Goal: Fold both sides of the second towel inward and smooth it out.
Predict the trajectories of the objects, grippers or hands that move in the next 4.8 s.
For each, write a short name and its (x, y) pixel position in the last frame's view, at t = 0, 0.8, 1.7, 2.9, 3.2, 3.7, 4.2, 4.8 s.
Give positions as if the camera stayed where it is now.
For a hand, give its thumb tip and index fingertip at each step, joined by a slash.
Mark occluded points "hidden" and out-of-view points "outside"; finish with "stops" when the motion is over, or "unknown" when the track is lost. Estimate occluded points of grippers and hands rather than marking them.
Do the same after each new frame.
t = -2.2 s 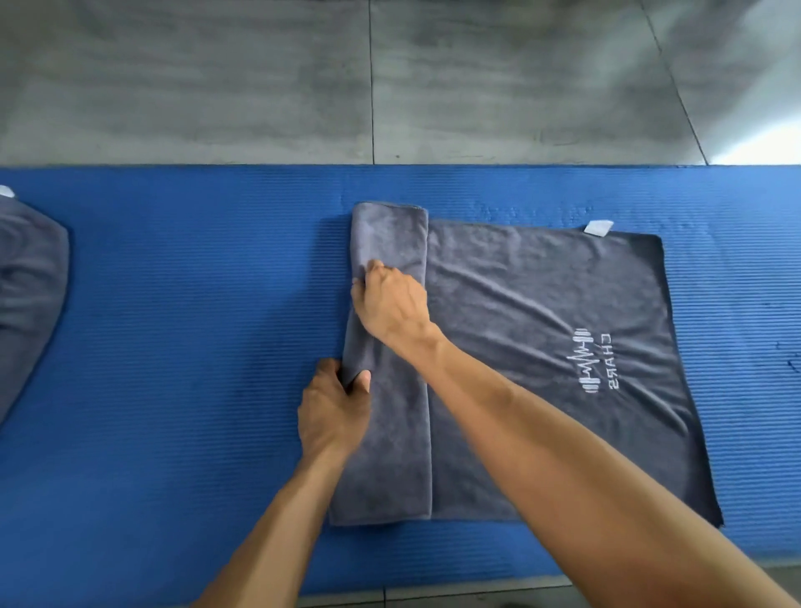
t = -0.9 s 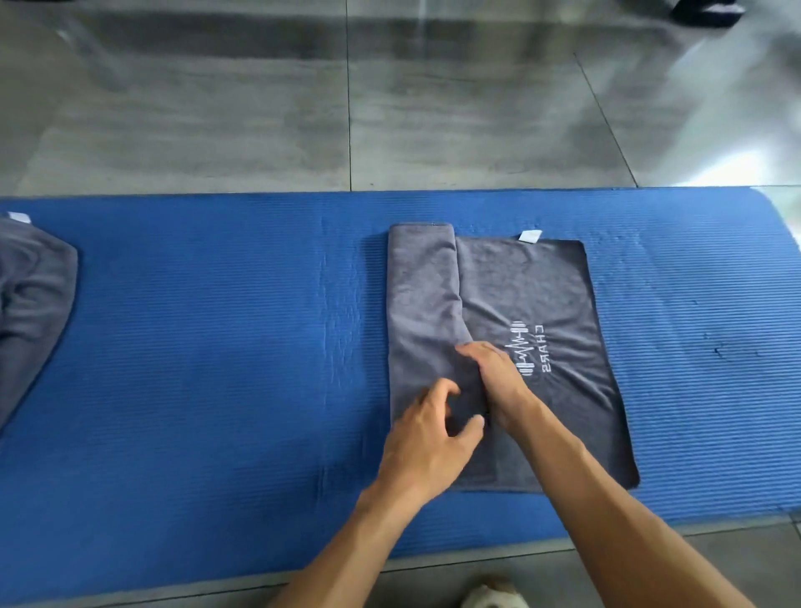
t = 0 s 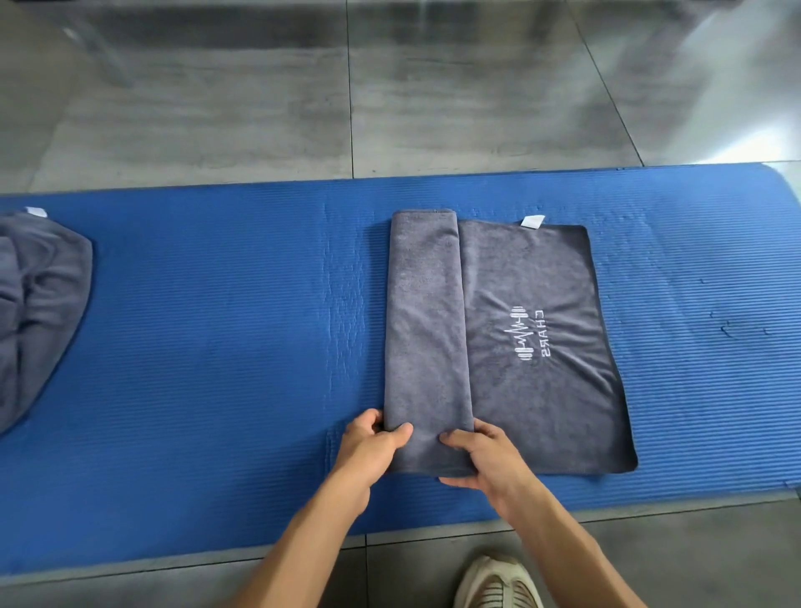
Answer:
gray towel with white CHARS logo: (501, 345) (497, 345) (492, 345) (494, 353) (496, 353) (531, 355) (533, 361) (411, 348)
left hand: (412, 423)/(405, 419) (415, 383)/(405, 347) (419, 391)/(428, 309) (387, 398)/(388, 392) (386, 366)/(394, 384) (447, 388)/(447, 392) (478, 408)/(464, 412) (294, 339)/(285, 311)
right hand: (440, 436)/(438, 433) (432, 377)/(424, 354) (388, 243)/(409, 211) (386, 407)/(404, 406) (392, 382)/(403, 398) (502, 395)/(491, 392) (502, 435)/(481, 424) (359, 428)/(350, 429)

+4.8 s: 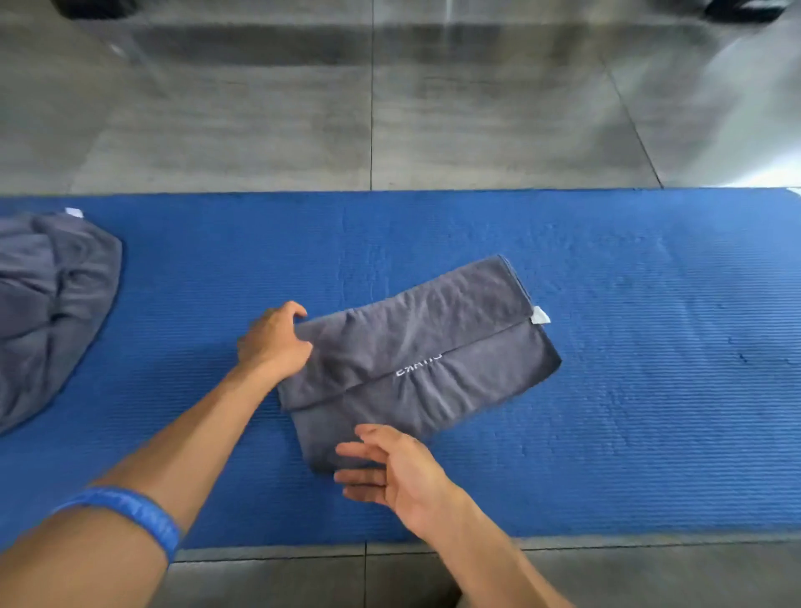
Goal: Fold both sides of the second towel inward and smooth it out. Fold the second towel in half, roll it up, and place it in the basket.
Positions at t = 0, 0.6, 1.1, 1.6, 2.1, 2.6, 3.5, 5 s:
gray towel with white CHARS logo: (419, 359) (399, 360) (397, 364) (398, 362) (397, 354) (391, 328) (394, 319) (410, 374)
left hand: (305, 344)/(298, 317) (302, 394)/(299, 345) (334, 361)/(321, 322) (340, 416)/(329, 362) (296, 426)/(297, 430) (265, 356)/(269, 360) (300, 353)/(287, 336) (402, 473)/(404, 437)
right hand: (364, 434)/(355, 435) (484, 356)/(471, 300) (389, 325)/(389, 291) (441, 298)/(451, 264) (548, 399)/(505, 361) (512, 287)/(510, 294) (480, 264)/(495, 257) (420, 457)/(408, 431)

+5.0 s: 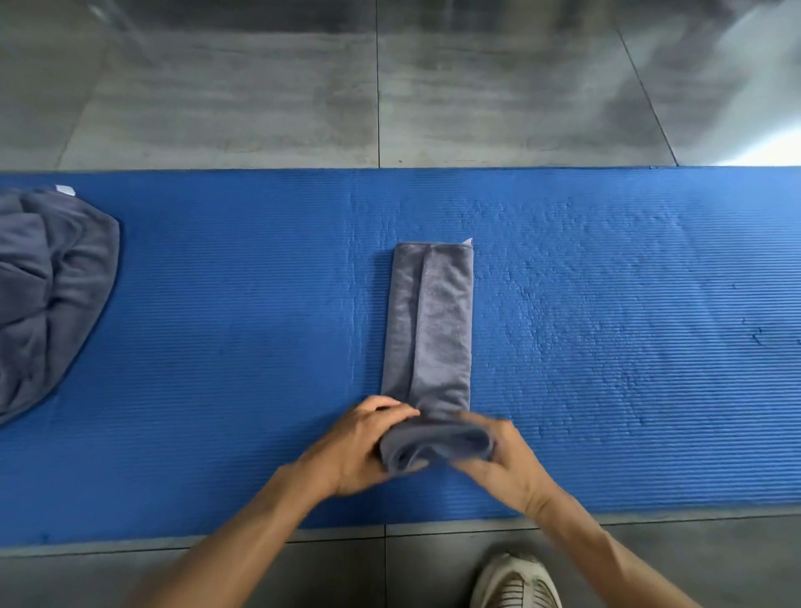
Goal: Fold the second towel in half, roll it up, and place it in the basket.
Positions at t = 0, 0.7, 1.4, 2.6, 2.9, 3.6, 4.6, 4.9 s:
gray towel with white CHARS logo: (431, 357) (432, 333) (430, 332) (433, 395) (429, 408) (409, 399) (390, 387) (389, 389)
left hand: (426, 457)/(425, 420) (402, 331)/(391, 374) (364, 383)/(409, 330) (425, 367)/(413, 336) (414, 363)/(405, 365) (422, 337)/(411, 314) (421, 388)/(412, 335) (386, 375)/(346, 348)
right hand: (443, 441)/(429, 416) (469, 339)/(468, 383) (484, 397)/(451, 344) (471, 373)/(457, 385) (454, 365)/(456, 373) (435, 381)/(453, 387) (404, 370)/(402, 333) (402, 378)/(401, 340)

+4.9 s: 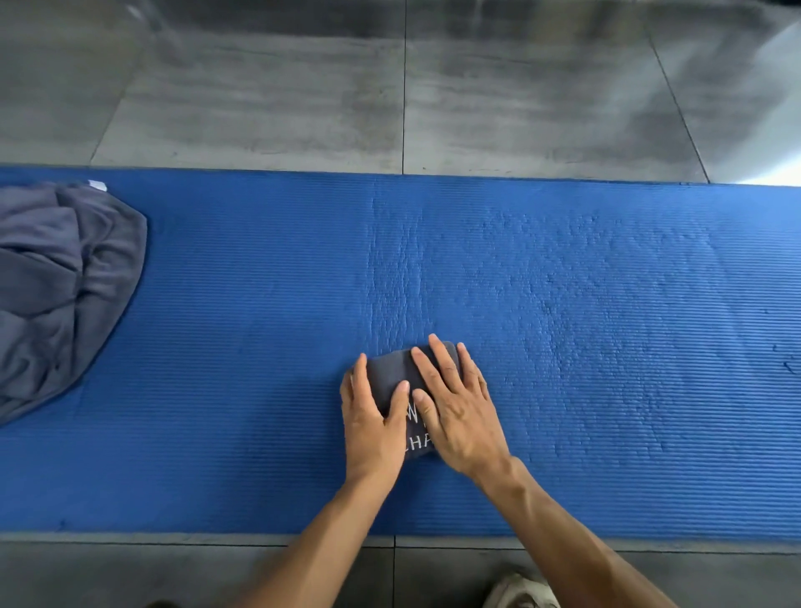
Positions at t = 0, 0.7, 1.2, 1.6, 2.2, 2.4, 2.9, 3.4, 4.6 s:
gray towel with white CHARS logo: (405, 399) (420, 387) (415, 365) (326, 363) (258, 301) (240, 245) hidden hidden hidden
left hand: (403, 384)/(363, 354) (416, 386)/(404, 369) (414, 364)/(396, 341) (322, 355)/(310, 344) (245, 311)/(244, 299) (220, 260)/(227, 252) unknown
right hand: (419, 389)/(419, 349) (438, 370)/(441, 352) (435, 324)/(423, 340) (335, 314)/(335, 330) (265, 245)/(270, 269) (251, 176)/(256, 213) unknown

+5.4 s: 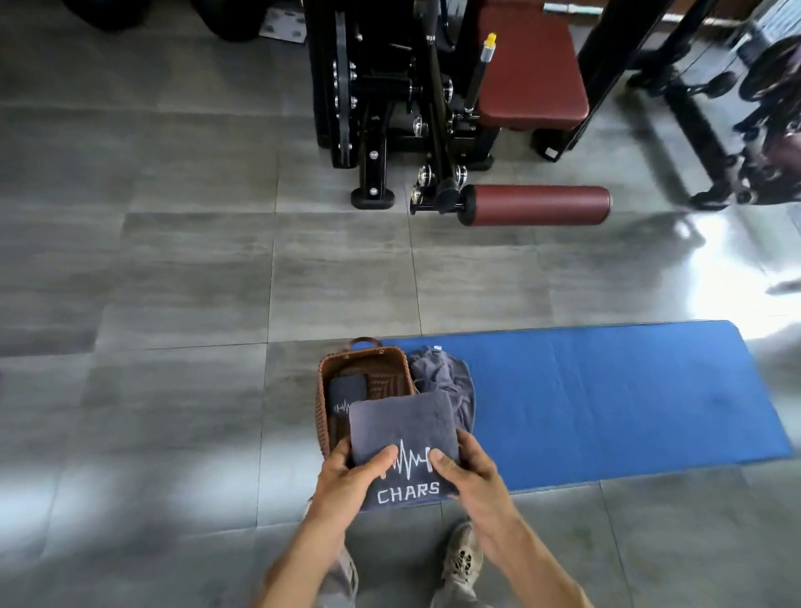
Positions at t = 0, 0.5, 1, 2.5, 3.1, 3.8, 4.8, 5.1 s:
gray towel with white CHARS logo: (404, 450) (391, 438) (380, 406) (386, 395) stops
left hand: (401, 454)/(383, 440) (375, 438)/(365, 428) (362, 418)/(358, 404) (368, 418)/(361, 396) (368, 417)/(362, 397) (430, 408)/(423, 393) (555, 552)/(522, 481) (613, 591)/(571, 514)
right hand: (426, 457)/(433, 438) (403, 445)/(408, 434) (381, 407)/(393, 401) (379, 415)/(377, 396) (379, 423)/(377, 396) (450, 420)/(457, 385) outside/(659, 548) outside/(724, 584)

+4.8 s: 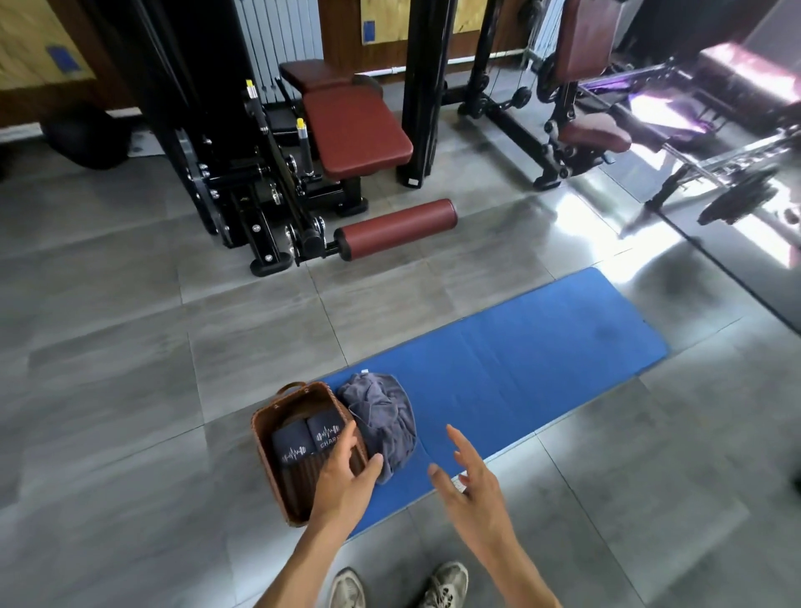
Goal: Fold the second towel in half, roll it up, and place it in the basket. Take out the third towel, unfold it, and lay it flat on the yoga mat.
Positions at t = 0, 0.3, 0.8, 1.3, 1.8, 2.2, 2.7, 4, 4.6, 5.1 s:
gray towel: (376, 417) (376, 417) (376, 417) (376, 417) (376, 417) (376, 417) (376, 417) (381, 425) (423, 393) (497, 365)
left hand: (381, 457)/(357, 422) (426, 467)/(397, 432) (561, 441)/(517, 413) (550, 364)/(514, 350) (530, 331)/(498, 325) (555, 347)/(521, 336) (515, 368)/(491, 361) (405, 438)/(390, 430) (452, 372)/(455, 367) (506, 371)/(497, 356)
right hand: (430, 467)/(445, 426) (478, 472)/(489, 432) (649, 437)/(627, 397) (607, 339)/(593, 311) (578, 305)/(556, 290) (598, 325)/(577, 304) (552, 356)/(534, 339) (472, 397)/(456, 385) (476, 380)/(461, 364) (508, 361)/(506, 366)

